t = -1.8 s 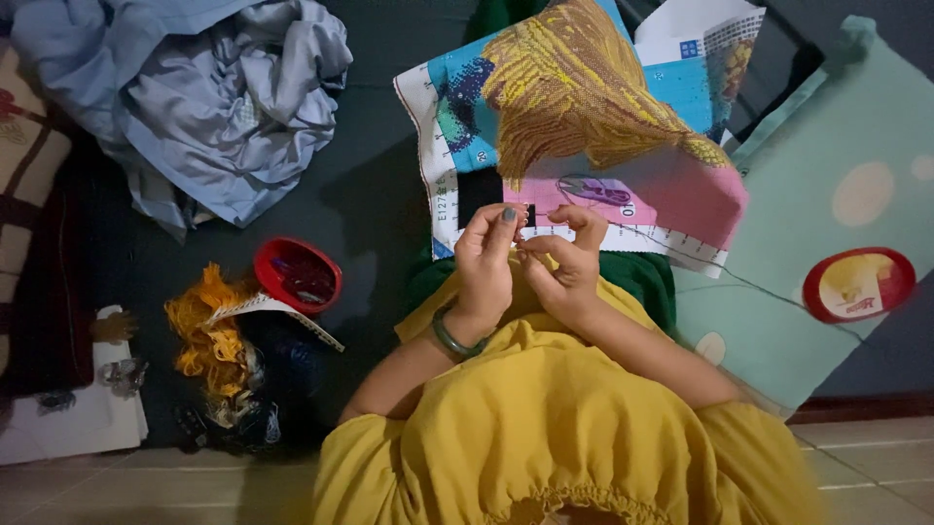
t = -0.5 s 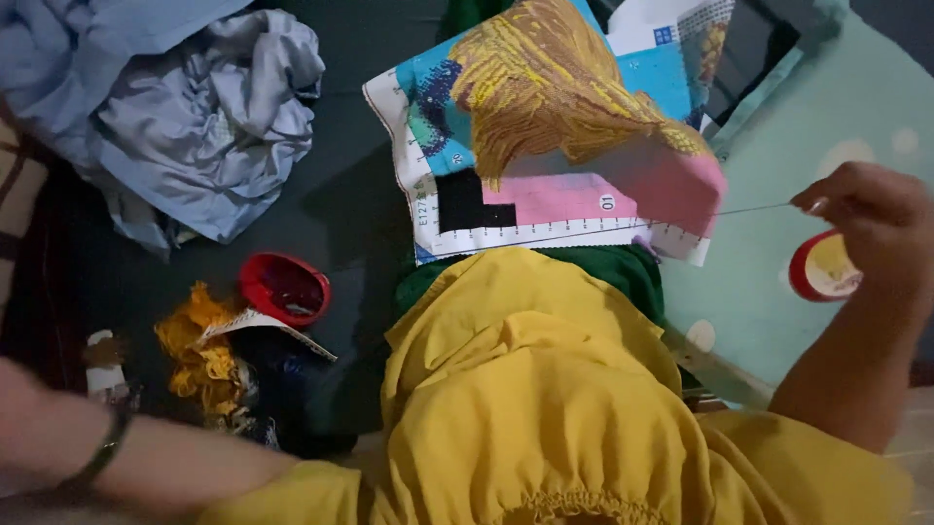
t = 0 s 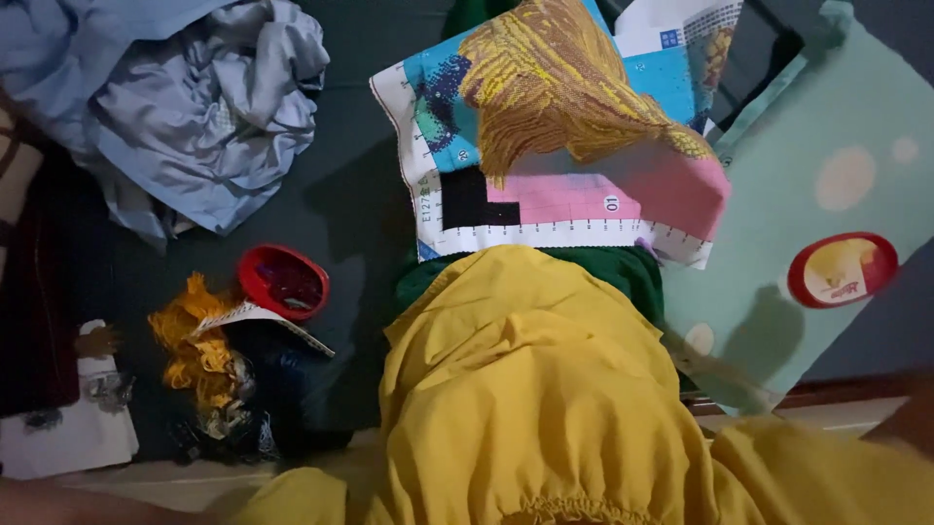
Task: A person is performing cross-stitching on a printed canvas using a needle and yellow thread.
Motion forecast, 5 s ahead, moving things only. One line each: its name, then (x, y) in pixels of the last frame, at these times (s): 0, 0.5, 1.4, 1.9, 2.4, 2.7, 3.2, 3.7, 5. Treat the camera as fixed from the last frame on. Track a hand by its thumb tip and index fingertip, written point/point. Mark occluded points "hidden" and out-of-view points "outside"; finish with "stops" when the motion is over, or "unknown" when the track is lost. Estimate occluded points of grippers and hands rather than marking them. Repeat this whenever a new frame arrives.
printed cross-stitch canvas: (558, 134) (558, 134) (558, 134) (558, 134) (558, 134) (558, 134) (549, 127) (513, 95) (566, 118)
long dark embroidery thread: (627, 273) (482, 345) (484, 274) (511, 294) (535, 295) (565, 279) (690, 258) (695, 207) (575, 246)
sewing needle: hidden hidden (292, 319) (103, 376) (434, 296) hidden hidden hidden (498, 144)

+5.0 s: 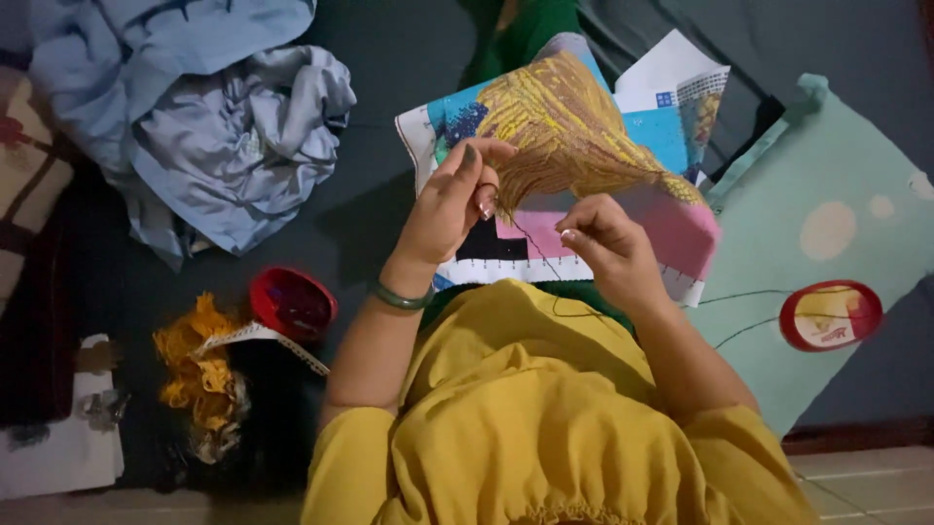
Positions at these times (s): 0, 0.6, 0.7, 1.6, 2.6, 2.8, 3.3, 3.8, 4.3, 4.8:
long dark embroidery thread: (562, 296) (574, 307) (575, 305) (575, 308) (524, 247) (525, 248) (541, 246) (542, 250) (537, 246) (540, 286)
sewing needle: (493, 201) (503, 220) (504, 221) (517, 239) (526, 206) (527, 205) (532, 203) (531, 206) hidden hidden
left hand: (464, 148)/(506, 143) (481, 175)/(518, 177) (483, 177)/(521, 180) (487, 278)/(503, 260) (457, 237)/(499, 215) (477, 242)/(512, 225) (517, 273)/(523, 233) (535, 285)/(532, 246) (526, 296)/(516, 244) (502, 284)/(489, 238)
right hand: (568, 230)/(561, 227) (528, 240)/(514, 228) (526, 243)/(512, 235) (527, 238)/(519, 237) (538, 201)/(529, 198) (540, 198)/(531, 196) (542, 198)/(530, 195) (540, 200)/(532, 200) (566, 177)/(559, 182) (609, 235)/(569, 196)

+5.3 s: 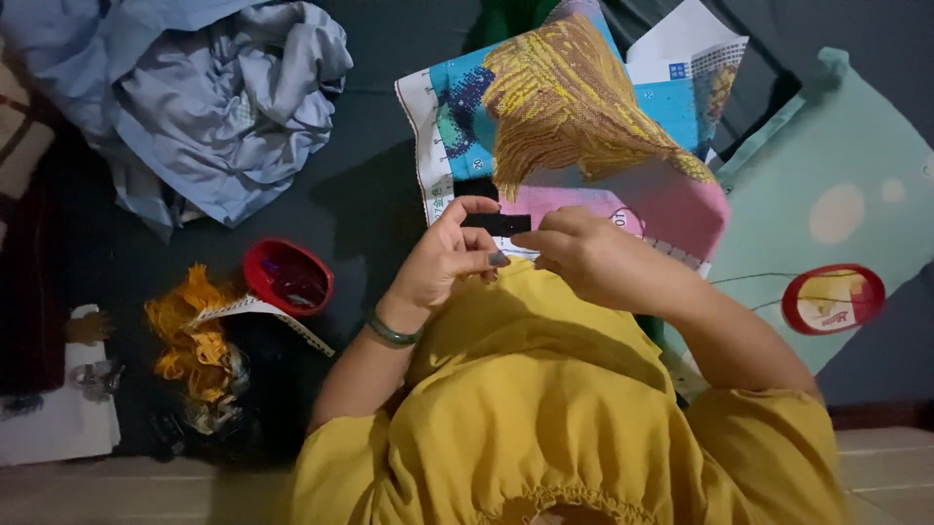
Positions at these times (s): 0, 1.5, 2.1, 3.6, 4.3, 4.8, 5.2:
long dark embroidery thread: (522, 258) (523, 209) (538, 288) (525, 261) (512, 261) stops
left hand: (500, 262)/(494, 207) (425, 316)/(438, 263) (496, 203)/(537, 211) (515, 222)/(518, 222) (495, 211)/(496, 211) (503, 214)/(503, 216) (500, 215)/(502, 216)
right hand: (533, 263)/(520, 245) (543, 192)/(530, 193) (527, 207)/(512, 205) (520, 236)/(529, 231) (533, 239)/(532, 234) (524, 246)/(522, 237) (532, 240)/(532, 232)

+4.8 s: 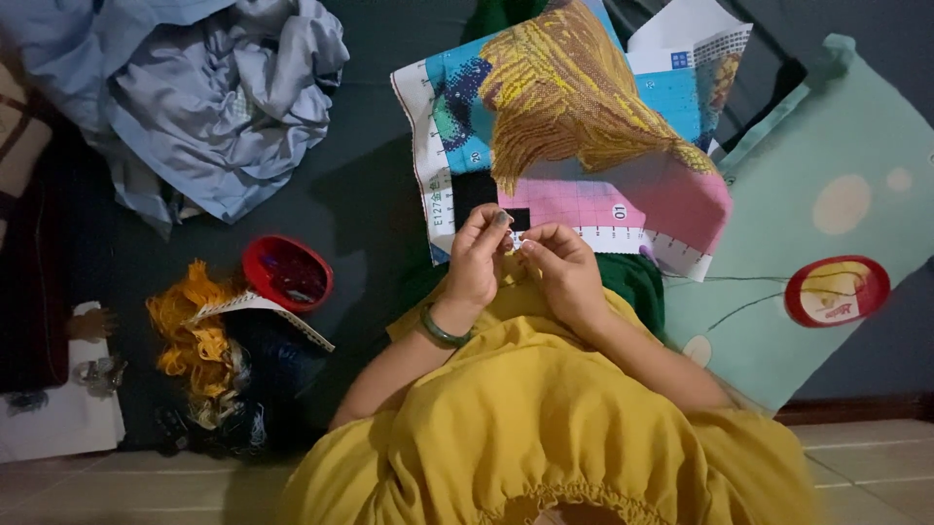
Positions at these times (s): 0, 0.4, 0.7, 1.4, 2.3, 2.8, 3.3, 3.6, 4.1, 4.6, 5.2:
long dark embroidery thread: (512, 265) (513, 269) (513, 262) (513, 267) (514, 268) (511, 266) (512, 264) (546, 224) stops
left hand: (505, 215)/(505, 218) (502, 217)/(504, 217) (506, 219)/(507, 224) (507, 224)/(509, 232) (514, 226)/(516, 234) (508, 222)/(511, 228) (512, 224)/(514, 230) (516, 229)/(519, 235) (519, 231)/(521, 242) stops

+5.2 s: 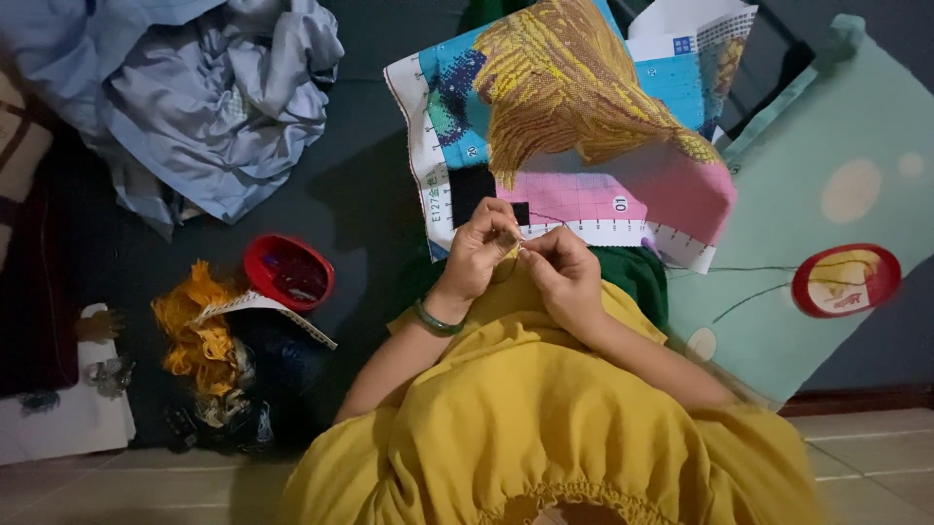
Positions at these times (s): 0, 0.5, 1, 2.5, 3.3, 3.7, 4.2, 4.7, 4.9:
long dark embroidery thread: (547, 217) (541, 223) (541, 222) (550, 214) (549, 216) (512, 267) stops
left hand: (521, 233)/(521, 241) (521, 236)/(521, 243) (521, 238)/(522, 242) (523, 233)/(524, 235) (520, 237)/(525, 233) (520, 242)/(523, 235) (518, 239)/(523, 234) (517, 240)/(523, 233) (516, 246)/(528, 218)

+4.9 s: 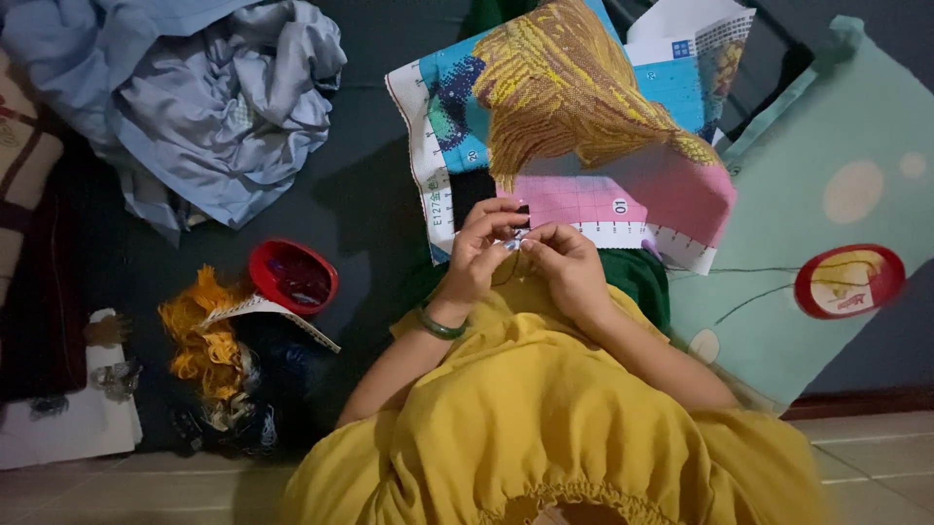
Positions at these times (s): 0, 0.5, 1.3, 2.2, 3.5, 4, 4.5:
long dark embroidery thread: (512, 268) (514, 262) (512, 241) (529, 218) (700, 103) (685, 279) hidden
sewing needle: (521, 239) (524, 240) (519, 238) (532, 216) hidden hidden hidden
left hand: (515, 248)/(527, 220) (507, 248)/(507, 237) (495, 249)/(498, 246) (297, 282)/(278, 256) (470, 220)/(485, 218) (444, 223)/(453, 221) (459, 228)/(440, 214)
right hand: (526, 246)/(525, 241) (530, 245)/(532, 239) (525, 243)/(524, 242) (536, 217)/(542, 216) unknown

